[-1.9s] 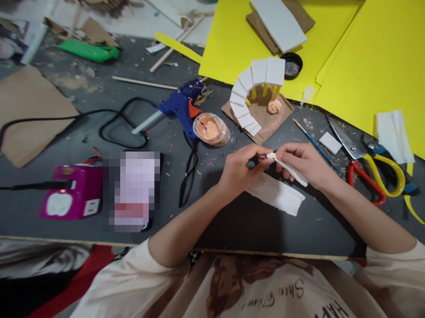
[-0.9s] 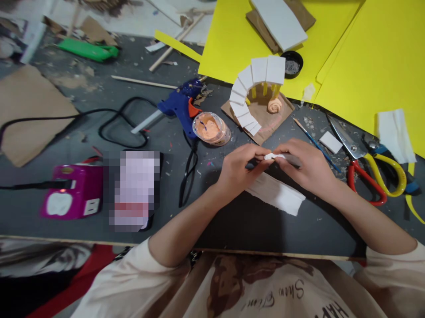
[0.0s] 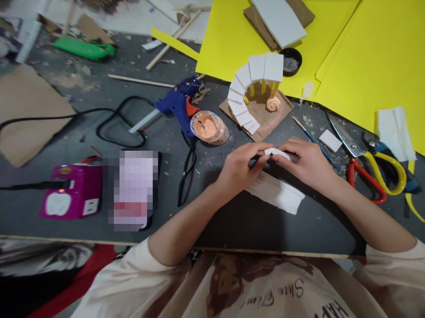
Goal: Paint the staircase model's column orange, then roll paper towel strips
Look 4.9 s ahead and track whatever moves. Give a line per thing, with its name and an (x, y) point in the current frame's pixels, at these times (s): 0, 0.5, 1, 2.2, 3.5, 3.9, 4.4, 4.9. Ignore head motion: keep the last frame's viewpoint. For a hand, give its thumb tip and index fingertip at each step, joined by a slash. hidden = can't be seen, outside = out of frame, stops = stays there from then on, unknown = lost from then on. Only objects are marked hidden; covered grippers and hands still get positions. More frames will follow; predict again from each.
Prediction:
rolled white paper towel strip: (276, 153) (287, 149) (279, 154) (277, 153) (291, 162) (294, 163) (278, 152) (276, 156)
left hand: (268, 156)/(272, 150) (287, 154)/(284, 152) (280, 158)/(279, 155) (282, 157)/(278, 156) (279, 161)/(281, 160) (280, 161)/(289, 156) (279, 156)/(280, 149) (281, 158)/(278, 155)
right hand: (272, 156)/(274, 161) (293, 150)/(290, 150) (282, 153)/(284, 159) (288, 156)/(278, 155) (281, 153)/(288, 161) (281, 150)/(290, 162) (284, 155)/(279, 154) (281, 158)/(279, 162)

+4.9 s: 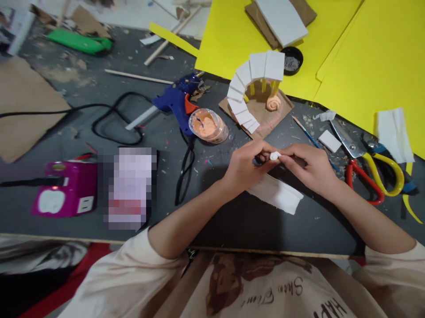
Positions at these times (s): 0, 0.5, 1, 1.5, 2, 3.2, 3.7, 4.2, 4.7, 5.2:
rolled white paper towel strip: (275, 156) (277, 152) (278, 152) (276, 155) (274, 153) (283, 153) (282, 155) (278, 158) stops
left hand: (280, 158)/(277, 155) (278, 157)/(282, 148) (279, 157)/(279, 151) (282, 159)/(275, 154) (286, 157)/(275, 153) (283, 161)/(278, 157) (282, 161)/(275, 159) (285, 163)/(275, 160) (283, 161)/(274, 163) (281, 162)/(282, 154)
right hand: (280, 158)/(278, 162) (281, 152)/(277, 155) (281, 152)/(280, 156) (280, 156)/(277, 162) (282, 162)/(270, 151) (284, 148)/(287, 164) (281, 151)/(287, 163) (278, 155)/(284, 161) (276, 154)/(273, 156) (278, 151)/(275, 157)

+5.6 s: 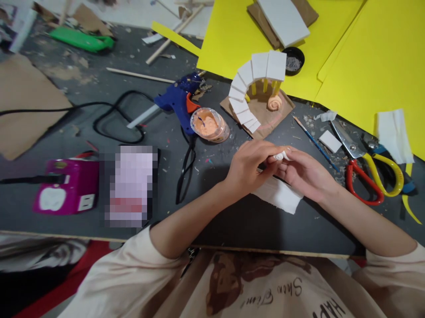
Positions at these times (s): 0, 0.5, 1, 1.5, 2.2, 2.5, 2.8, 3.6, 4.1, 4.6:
right hand: (282, 150)/(280, 154) (280, 153)/(282, 149) (280, 155)/(281, 156) (282, 152)/(281, 153) (285, 153)/(285, 158) (287, 158)/(278, 153) (284, 153)/(287, 159) stops

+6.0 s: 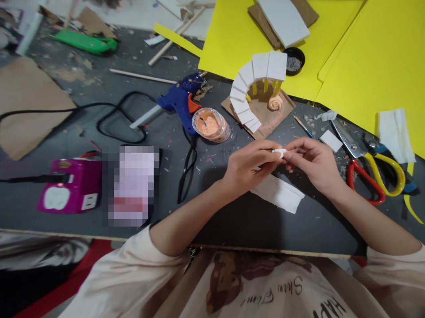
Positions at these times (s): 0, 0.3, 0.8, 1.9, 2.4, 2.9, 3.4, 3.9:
left hand: (279, 161)/(281, 163) (282, 160)/(279, 161) (282, 159)/(281, 150) (284, 152)/(275, 150) (284, 151)/(277, 152) (275, 152)/(276, 156) (278, 158)/(280, 154) (274, 153)/(273, 157)
right hand: (281, 154)/(283, 156) (282, 157)/(279, 156) (288, 158)/(276, 159) (283, 158)/(281, 149) (282, 161)/(272, 154) (279, 159)/(277, 156) (279, 155)/(279, 152) (275, 158)/(274, 157)

